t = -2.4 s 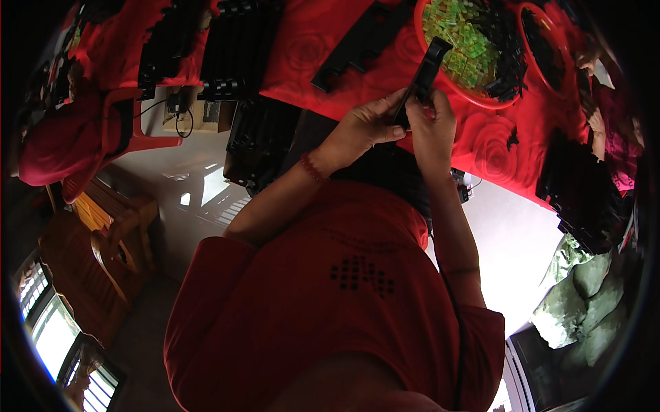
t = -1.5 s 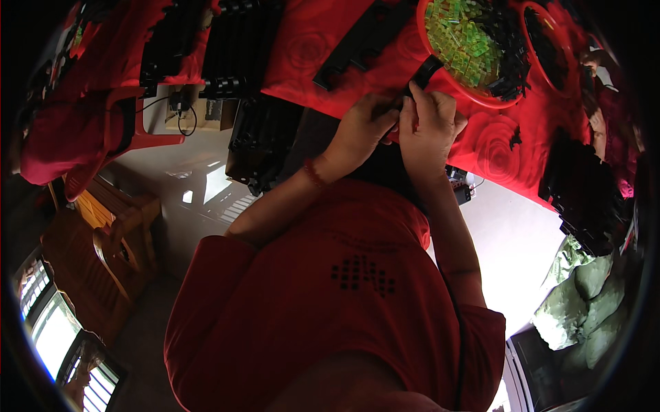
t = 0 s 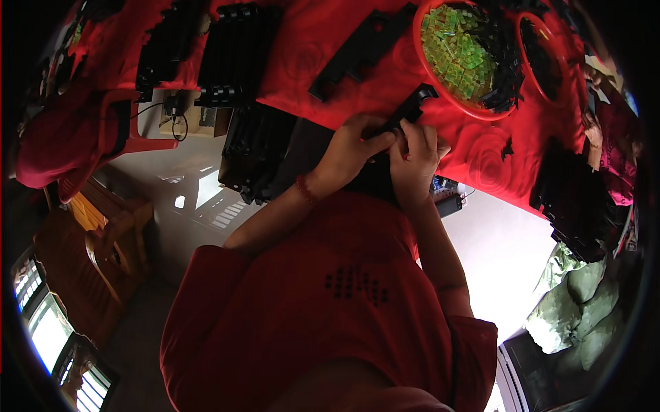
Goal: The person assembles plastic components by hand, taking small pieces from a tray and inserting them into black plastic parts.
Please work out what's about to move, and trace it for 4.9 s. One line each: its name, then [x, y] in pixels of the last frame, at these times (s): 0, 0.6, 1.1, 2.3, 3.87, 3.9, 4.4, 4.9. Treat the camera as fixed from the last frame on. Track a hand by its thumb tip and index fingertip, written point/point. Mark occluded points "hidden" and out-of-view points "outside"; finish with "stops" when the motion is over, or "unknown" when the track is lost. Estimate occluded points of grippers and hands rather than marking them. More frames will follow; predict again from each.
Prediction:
long black plastic housing: [402, 113] [399, 114] [396, 117] [407, 112] [397, 115] [397, 118] [408, 110] [397, 98]
left hand: [392, 140]/[387, 125] [380, 123]/[391, 121] [379, 125]/[390, 122] [383, 128]/[397, 108] [388, 126]/[382, 121] [391, 129]/[383, 123] [400, 119]/[389, 119] [392, 111]/[387, 110]
right hand: [395, 136]/[400, 122] [406, 115]/[407, 111] [396, 119]/[398, 117] [392, 122]/[390, 119] [400, 118]/[392, 123] [405, 115]/[395, 121] [426, 95]/[411, 108] [427, 93]/[433, 93]

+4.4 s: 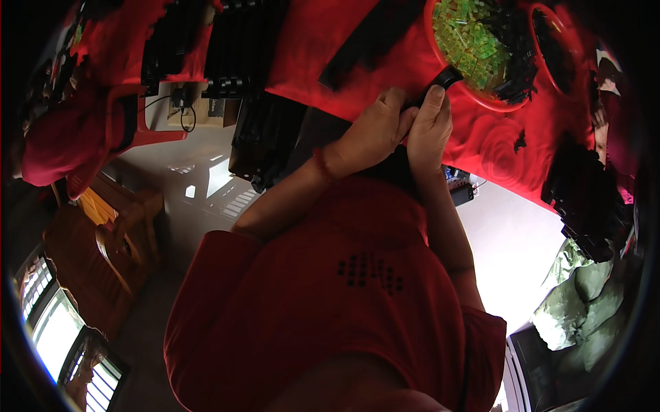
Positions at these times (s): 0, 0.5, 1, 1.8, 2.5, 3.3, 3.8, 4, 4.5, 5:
long black plastic housing: [421, 100] [409, 87] [407, 86] [412, 85] [416, 86] [403, 80] [402, 85] [405, 85] [409, 90] [410, 91]
small translucent green piece: hidden hidden hidden hidden hidden hidden [468, 51] [444, 69] [414, 81] [412, 85]
left hand: [413, 110]/[401, 109] [404, 101]/[399, 100] [396, 106]/[386, 91] [405, 129]/[396, 98] [410, 126]/[395, 103] [398, 111]/[389, 92] [395, 114]/[395, 92] [399, 118]/[400, 89] [404, 120]/[404, 90] [406, 122]/[406, 92]
right hand: [440, 85]/[424, 98] [440, 83]/[446, 84] [409, 100]/[415, 93] [409, 106]/[414, 95] [412, 108]/[417, 98] [474, 58]/[482, 42] [457, 48]/[456, 35] [453, 68]/[457, 52] [416, 85]/[418, 77] [416, 86]/[418, 79]

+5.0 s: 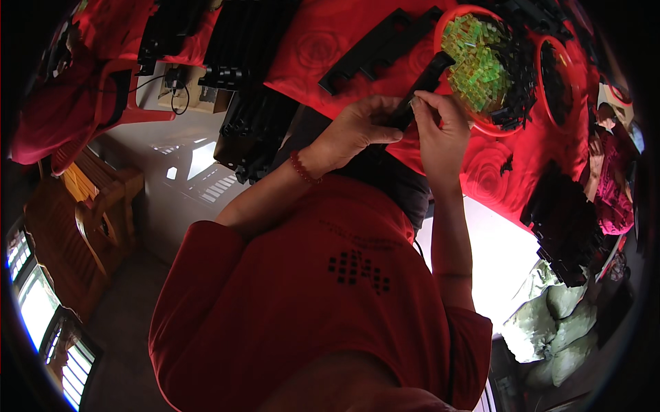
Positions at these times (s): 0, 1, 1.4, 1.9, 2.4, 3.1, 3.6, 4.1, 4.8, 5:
long black plastic housing: [408, 105] [413, 93] [412, 97] [406, 108] [412, 96] [403, 95] [396, 100] [412, 93] [403, 96] [403, 99]
left hand: [401, 135]/[405, 105] [402, 136]/[408, 90] [403, 144]/[409, 92] [404, 141]/[408, 92] [393, 148]/[406, 94] [392, 134]/[391, 97] [387, 126]/[388, 103] [392, 124]/[394, 93] [383, 125]/[381, 94] [380, 125]/[380, 96]
right hand: [416, 101]/[419, 94] [398, 112]/[414, 101] [403, 111]/[414, 113] [412, 112]/[408, 97] [407, 108]/[410, 109] [485, 119]/[490, 112] [498, 123]/[501, 115] [445, 123]/[446, 109] [533, 118]/[526, 117] [533, 117]/[526, 116]

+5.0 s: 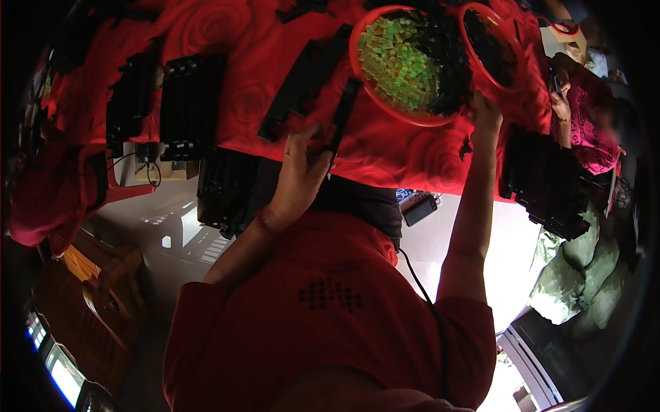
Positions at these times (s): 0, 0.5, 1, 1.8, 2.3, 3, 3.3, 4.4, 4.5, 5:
long black plastic housing: [339, 124] [345, 123] [343, 135] [345, 138] [344, 142] [347, 136] [352, 140] [353, 150] [354, 153] [356, 159]
small black plastic strip: hidden [458, 91] [365, 121] [344, 138] hidden hidden hidden hidden hidden hidden
left hand: [326, 155]/[318, 129] [331, 158]/[320, 133] [335, 163]/[323, 140] [335, 166]/[323, 139] [338, 166]/[326, 144] [336, 153]/[325, 140] [339, 160]/[323, 137] [343, 162]/[344, 161] [343, 163]/[345, 163] [345, 169]/[349, 173]
right hand: [478, 91]/[472, 93] [460, 96]/[455, 99] [378, 109]/[378, 111] [347, 135]/[352, 135] [343, 136]/[350, 139] [346, 137]/[348, 134] [377, 128]/[388, 110] [357, 150]/[381, 123] [356, 156]/[382, 128] [355, 163]/[378, 140]

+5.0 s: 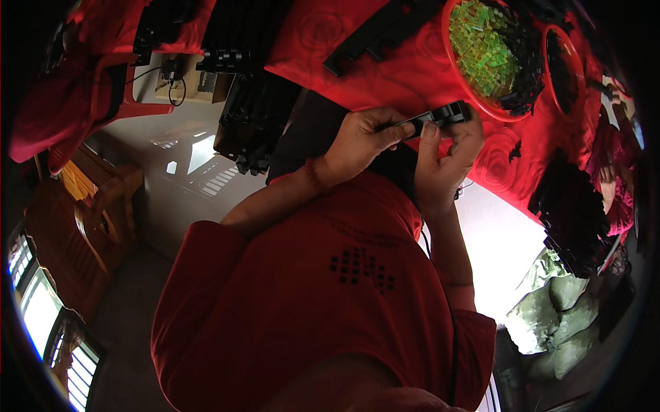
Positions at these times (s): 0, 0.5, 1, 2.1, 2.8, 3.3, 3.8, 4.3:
long black plastic housing: [425, 122] [422, 118] [440, 85] [443, 99] [437, 110] [437, 112] [432, 124] [417, 120]
left hand: [409, 128]/[409, 134] [405, 127]/[412, 125] [347, 28]/[390, 36] [426, 107]/[431, 98] [427, 117]/[433, 113] [419, 121]/[420, 116] [421, 127]/[415, 121] [416, 99]/[413, 124]
right hand: [424, 125]/[455, 111] [448, 111]/[479, 90] [498, 127]/[503, 116] [484, 84]/[482, 60] [489, 97]/[474, 76] [483, 105]/[477, 83] [464, 121]/[473, 99] [468, 103]/[462, 91]

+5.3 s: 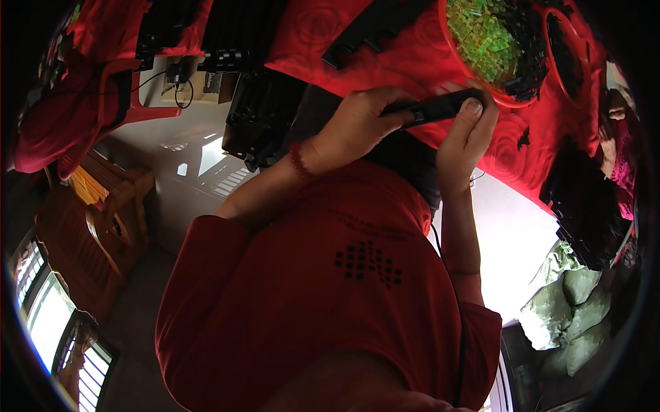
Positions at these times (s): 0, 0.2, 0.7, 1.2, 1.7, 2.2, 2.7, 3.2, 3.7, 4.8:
long black plastic housing: [427, 110] [424, 112] [421, 109] [420, 109] [422, 110] [419, 114] [412, 115] [405, 115] [407, 112] [423, 92]
left hand: [407, 120]/[414, 106] [410, 122]/[413, 111] [411, 115]/[408, 110] [407, 118]/[414, 106] [405, 112]/[410, 104] [406, 119]/[405, 109] [405, 117]/[398, 115] [395, 114]/[403, 110] [401, 95]/[401, 98] [398, 99]/[406, 77]
right hand: [471, 100]/[468, 81] [462, 102]/[464, 83] [459, 103]/[460, 89] [472, 103]/[468, 87] [460, 110]/[466, 93] [451, 115]/[461, 96] [447, 112]/[456, 98] [455, 107]/[459, 99] [465, 105]/[459, 97] [488, 40]/[504, 44]

